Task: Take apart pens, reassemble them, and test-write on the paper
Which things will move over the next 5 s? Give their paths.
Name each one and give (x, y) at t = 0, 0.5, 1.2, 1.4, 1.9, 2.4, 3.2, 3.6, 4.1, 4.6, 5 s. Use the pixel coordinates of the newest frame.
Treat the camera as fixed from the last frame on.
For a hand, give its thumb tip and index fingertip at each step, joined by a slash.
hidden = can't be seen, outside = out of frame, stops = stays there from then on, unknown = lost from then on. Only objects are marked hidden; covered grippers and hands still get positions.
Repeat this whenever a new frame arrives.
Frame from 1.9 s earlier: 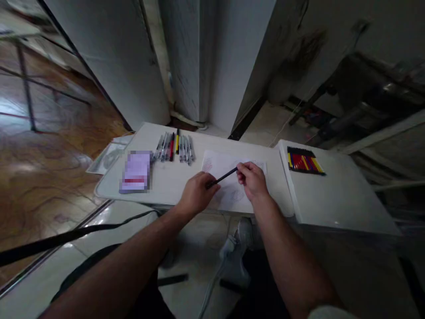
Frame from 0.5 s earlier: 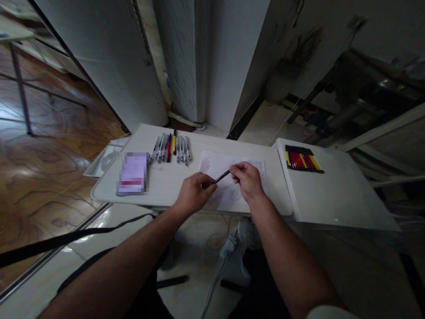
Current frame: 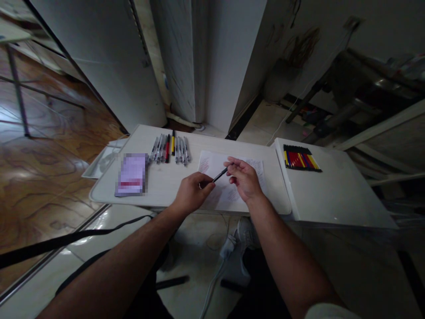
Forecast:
black pen barrel: (211, 183) (210, 184) (211, 182) (211, 183) (211, 183) (211, 184) (211, 182) (211, 182) (206, 174) (209, 178) (212, 181)
short black pen tip section: (226, 169) (227, 170) (229, 167) (229, 167) (229, 167) (227, 169) (227, 168) (238, 160) (223, 176) (218, 184) (218, 184)
thin pen ink refill: hidden hidden hidden hidden hidden hidden hidden (224, 171) (213, 161) (219, 164) (222, 172)
left hand: (213, 185)/(212, 183) (213, 186)/(213, 185) (213, 185)/(211, 183) (213, 185)/(212, 184) (214, 186)/(213, 184) (213, 185)/(215, 185) (212, 186)/(213, 184) (212, 185)/(213, 184) (207, 178)/(206, 178) (211, 182)/(209, 180) (214, 186)/(213, 184)
right hand: (228, 168)/(229, 160) (226, 168)/(228, 168) (224, 169)/(227, 170) (224, 171)/(226, 169) (222, 170)/(225, 170) (222, 173)/(223, 164) (226, 165)/(223, 167) (240, 158)/(236, 155) (218, 179)/(220, 177) (222, 168)/(223, 166) (223, 167)/(225, 165)

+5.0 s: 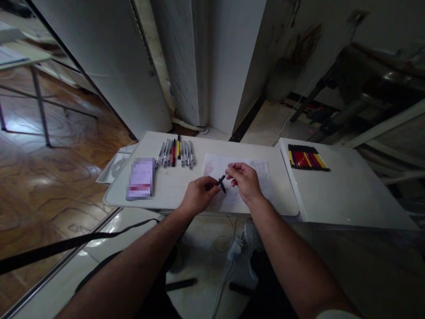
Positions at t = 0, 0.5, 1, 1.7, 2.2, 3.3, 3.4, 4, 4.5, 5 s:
black pen barrel: (217, 183) (217, 183) (206, 179) (212, 183) (208, 188) stops
thin pen ink refill: (226, 174) (228, 173) (242, 170) (220, 179) (212, 171) (232, 179) (228, 182) stops
left hand: (219, 188)/(218, 186) (219, 188)/(218, 186) (210, 184)/(207, 181) (221, 187)/(220, 187) (212, 182)/(210, 183) (207, 180)/(207, 180) (205, 181)/(205, 181) (208, 188)/(207, 186) (198, 183)/(199, 181) (201, 186)/(201, 185)
right hand: (228, 169)/(229, 167) (230, 165)/(232, 168) (244, 161)/(246, 165) (223, 170)/(225, 173) (229, 182)/(228, 182) (230, 176)/(229, 176) (230, 180)/(230, 177) (223, 191)/(228, 181) (243, 183)/(243, 176) (242, 188)/(241, 178)

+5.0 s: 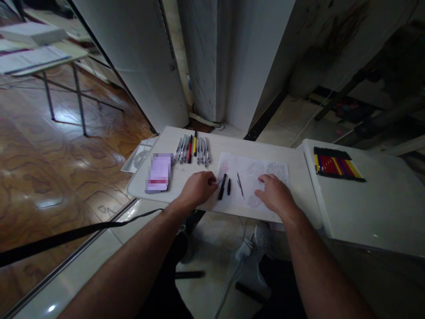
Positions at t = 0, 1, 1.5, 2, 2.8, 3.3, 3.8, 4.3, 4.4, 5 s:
thin pen ink refill: (240, 185) (240, 185) (240, 185) (240, 185) (240, 182) (242, 182) (243, 180) (247, 179) stops
left hand: (215, 185)/(216, 183) (215, 188)/(214, 185) (215, 188)/(215, 184) (215, 187)/(215, 184) (226, 191)/(220, 182) (224, 187)/(218, 182) (222, 186)/(216, 182) (220, 185)/(215, 180) (219, 185)/(215, 182) (216, 185)/(216, 182)
right hand: (257, 190)/(258, 179) (257, 190)/(258, 180) (257, 190)/(258, 179) (257, 190)/(257, 180) (240, 189)/(247, 186) (245, 189)/(248, 183) (249, 186)/(249, 181) (251, 185)/(251, 179) (250, 184)/(250, 179) (256, 185)/(251, 181)

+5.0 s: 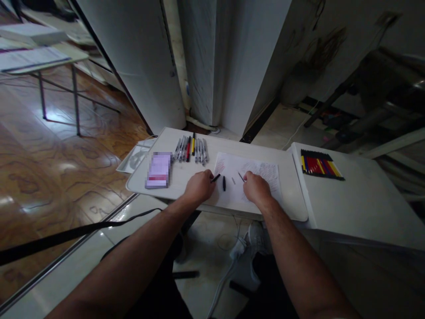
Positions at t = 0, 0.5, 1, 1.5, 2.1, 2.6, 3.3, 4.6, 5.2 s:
black pen barrel: (214, 180) (214, 172) (218, 172) (222, 174) (223, 175) (224, 176) stops
thin pen ink refill: (242, 178) (244, 170) (251, 167) (249, 165) (240, 169) (237, 170) (237, 172) stops
left hand: (212, 182)/(212, 180) (214, 176)/(214, 175) (217, 175)/(221, 172) (220, 176)/(224, 174) (221, 177)/(225, 175) (222, 178)/(226, 176) (222, 180)/(227, 178) stops
right hand: (249, 182)/(245, 180) (247, 177)/(243, 174) (247, 168)/(249, 168) (249, 164)/(250, 165) (239, 171)/(241, 162) (238, 169)/(240, 169) (239, 169)/(241, 168) (236, 171)/(240, 173) (235, 172)/(239, 172)

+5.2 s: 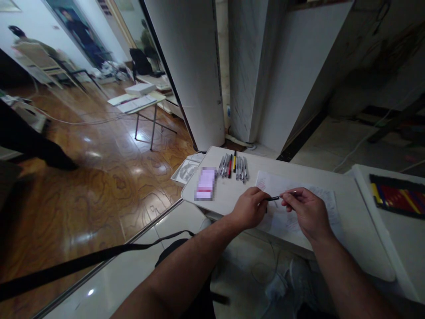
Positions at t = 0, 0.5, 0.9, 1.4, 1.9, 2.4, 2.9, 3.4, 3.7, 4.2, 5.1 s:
black pen barrel: (269, 199) (268, 199) (268, 199) (268, 199) (267, 200) (265, 196) (262, 192) (261, 192) (264, 192) (258, 199) (251, 195)
thin pen ink refill: (282, 197) (282, 197) (281, 197) (280, 196) (280, 197) (277, 187) (270, 180) (271, 181) (271, 180) (267, 188) (261, 184)
left hand: (266, 202)/(271, 200) (266, 202)/(271, 200) (266, 202)/(271, 200) (265, 203)/(271, 201) (265, 203)/(270, 201) (263, 199)/(267, 198) (260, 196)/(262, 196) (260, 197)/(262, 196) (263, 196)/(265, 195) (257, 205)/(259, 203) (251, 200)/(253, 198)
right hand: (283, 193)/(286, 193) (282, 193)/(285, 193) (281, 193)/(285, 194) (280, 194)/(284, 196) (280, 193)/(284, 195) (280, 194)/(280, 191) (278, 204)/(272, 199) (280, 204)/(276, 203) (284, 205)/(278, 200) (284, 205)/(282, 200) (285, 205)/(281, 200)

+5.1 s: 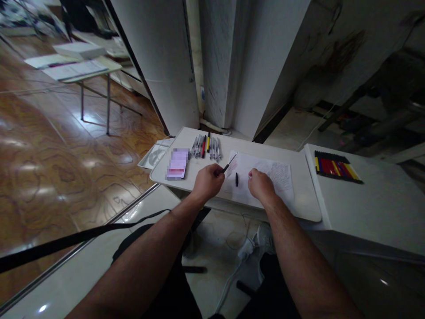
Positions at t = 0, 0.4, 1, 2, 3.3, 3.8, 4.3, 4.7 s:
thin pen ink refill: (231, 160) (237, 162) (242, 167) stops
small metal pen spring: hidden hidden (256, 164) (252, 165) (254, 164) (252, 165) (249, 164) (246, 167)
right hand: (252, 179)/(249, 176) (260, 166)/(257, 163) (259, 161)/(259, 163) (254, 163)/(254, 164) (257, 162)/(257, 163) (253, 164)/(254, 164) (252, 164)/(252, 163) (247, 166)/(247, 167)

